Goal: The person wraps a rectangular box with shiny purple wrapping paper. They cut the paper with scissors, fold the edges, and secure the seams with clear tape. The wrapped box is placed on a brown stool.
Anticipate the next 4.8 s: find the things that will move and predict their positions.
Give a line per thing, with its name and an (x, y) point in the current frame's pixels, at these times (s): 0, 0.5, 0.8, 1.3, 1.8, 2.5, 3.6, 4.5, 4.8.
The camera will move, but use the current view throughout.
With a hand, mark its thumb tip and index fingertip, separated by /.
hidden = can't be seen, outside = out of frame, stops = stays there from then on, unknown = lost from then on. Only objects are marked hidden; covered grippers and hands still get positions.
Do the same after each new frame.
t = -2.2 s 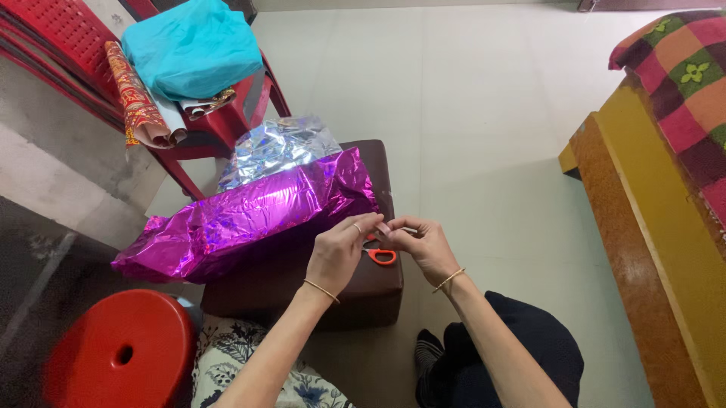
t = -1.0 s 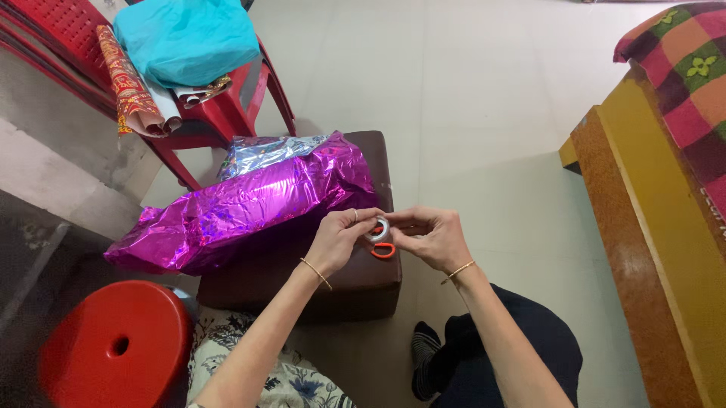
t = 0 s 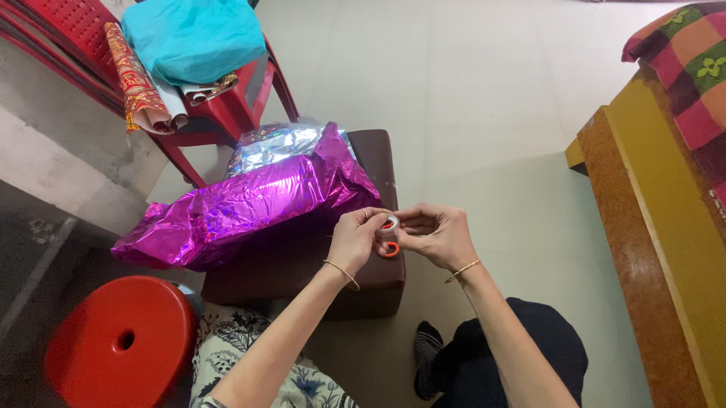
small roll of clear tape: (388, 223) (388, 224) (388, 224) (387, 222) (381, 213) (384, 210) (416, 225) (416, 210) (420, 198)
left hand: (383, 213)/(393, 217) (380, 213)/(391, 216) (382, 213)/(392, 216) (381, 212)/(393, 215) (373, 205)/(383, 200) (375, 201)/(381, 201) (408, 212)/(404, 216) (413, 195)/(405, 198) (401, 186)/(395, 186)
right hand: (395, 230)/(396, 216) (398, 229)/(395, 213) (397, 229)/(397, 215) (398, 228)/(396, 214) (403, 217)/(401, 201) (399, 219)/(397, 211) (422, 216)/(421, 223) (420, 226)/(419, 203) (426, 201)/(420, 201)

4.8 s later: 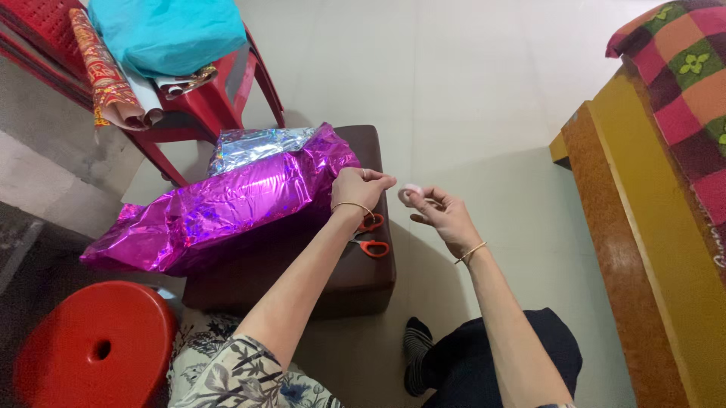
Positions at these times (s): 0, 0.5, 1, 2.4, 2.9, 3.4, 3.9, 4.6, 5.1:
orange-handled scissors: (360, 240) (360, 240) (360, 240) (360, 240) (365, 235) (375, 239) (409, 245) (410, 241) (410, 238)
left hand: (390, 182)/(384, 183) (388, 192)/(384, 192) (383, 196)/(380, 195) (425, 162)/(413, 190) (421, 163)/(416, 188) (403, 191)/(412, 195) (401, 199)/(416, 199) (384, 198)/(416, 201) (384, 205)/(422, 197)
right hand: (416, 197)/(410, 197) (415, 188)/(409, 196) (401, 198)/(408, 205) (387, 243)/(382, 221) (375, 245)/(369, 215) (384, 251)/(388, 232) (404, 250)/(402, 254) (406, 239)/(406, 253) (407, 236)/(403, 253)

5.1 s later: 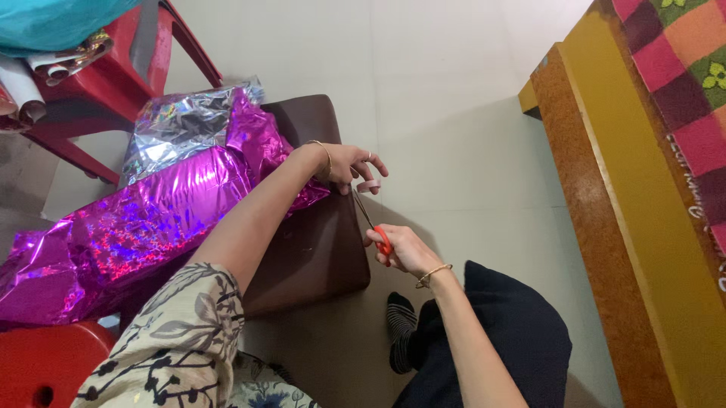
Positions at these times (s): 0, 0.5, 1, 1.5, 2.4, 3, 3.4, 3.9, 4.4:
small roll of clear tape: (369, 186) (373, 189) (381, 188) (391, 198) (395, 213) (393, 210) (392, 192) (386, 195) (366, 152)
orange-handled scissors: (374, 228) (374, 221) (370, 223) (398, 246) (419, 200) (417, 202) (424, 183) (415, 183) (386, 145)
left hand: (340, 192)/(385, 176) (365, 196)/(395, 176) (342, 190)/(394, 183) (349, 194)/(400, 189) (358, 203)/(405, 186) (364, 208)/(397, 169) (367, 196)/(374, 203) (371, 195)/(374, 205) (350, 149)/(342, 151)
right hand: (370, 228)/(369, 246) (373, 218)/(363, 237) (372, 232)/(361, 233) (389, 250)/(394, 263) (401, 213)/(411, 190) (405, 209)/(412, 187) (404, 192)/(417, 173) (395, 196)/(407, 177) (391, 158)/(387, 136)

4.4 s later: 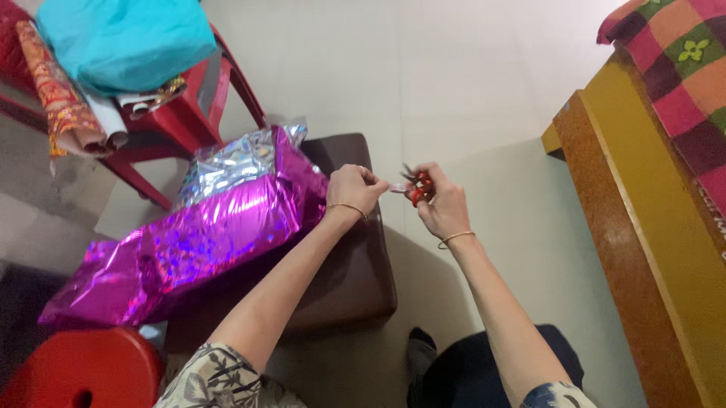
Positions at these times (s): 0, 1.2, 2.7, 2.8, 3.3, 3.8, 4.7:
orange-handled scissors: (416, 182) (387, 176) (400, 210) (397, 216) (385, 210) (385, 209) (402, 172)
left hand: (384, 184)/(376, 186) (360, 189)/(350, 169) (355, 186)/(389, 183) (357, 186)/(390, 183) (357, 186)/(390, 185) (356, 184)/(391, 185) (361, 181)/(392, 182)
right hand: (420, 194)/(418, 174) (403, 186)/(394, 171) (400, 208)/(396, 224) (395, 212)/(392, 230) (381, 205)/(378, 218) (379, 205)/(376, 215) (405, 189)/(402, 166)

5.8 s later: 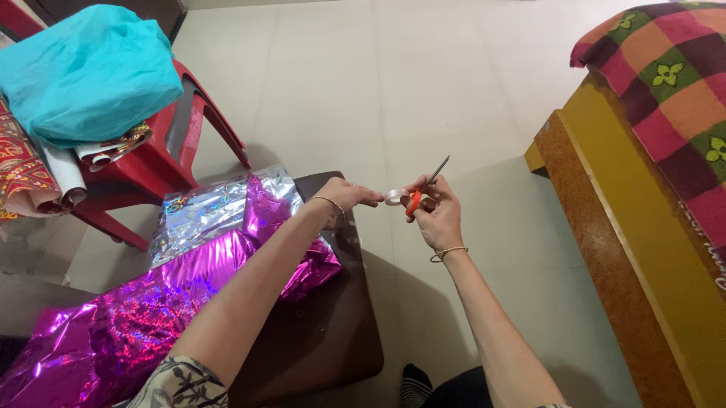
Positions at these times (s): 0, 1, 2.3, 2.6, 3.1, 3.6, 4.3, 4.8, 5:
small roll of clear tape: (396, 197) (373, 212) (378, 189) (378, 189) (380, 187) (387, 182) (385, 193) stops
orange-handled scissors: (421, 192) (380, 203) (397, 183) (399, 181) (402, 178) (414, 175) (402, 177) stops
left hand: (379, 197)/(377, 199) (352, 205)/(326, 204) (365, 200)/(365, 202) (368, 200)/(368, 201) (367, 196)/(367, 201) (365, 184)/(365, 175) (371, 199)/(378, 186) (375, 201)/(381, 188) (371, 191)/(378, 180)
right hand: (405, 198)/(416, 188) (386, 208)/(382, 199) (386, 189)/(394, 179) (387, 188)/(394, 177) (389, 187)/(397, 174) (397, 184)/(404, 175) (395, 189)/(390, 178) stops

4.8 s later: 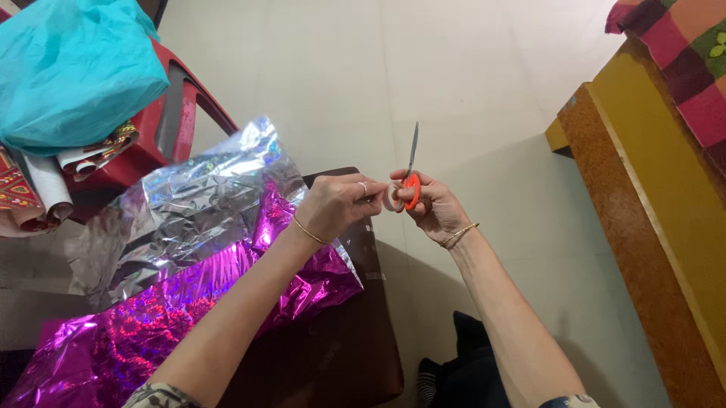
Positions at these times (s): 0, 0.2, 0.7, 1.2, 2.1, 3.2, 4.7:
small roll of clear tape: (392, 196) (392, 190) (390, 181) (388, 187) (387, 210) (386, 209) (388, 201)
orange-handled scissors: (410, 176) (413, 172) (419, 170) (415, 176) (391, 197) (394, 196) (383, 240)
left hand: (378, 204)/(385, 189) (373, 193)/(381, 179) (362, 178)/(368, 188) (366, 188)/(367, 195) (360, 210)/(351, 211) (357, 204)/(379, 188) (350, 193)/(386, 206)
right hand: (404, 189)/(396, 176) (404, 186)/(398, 174) (400, 183)/(402, 165) (400, 190)/(398, 173) (405, 207)/(392, 196) (397, 208)/(399, 192) (386, 240)/(376, 251)

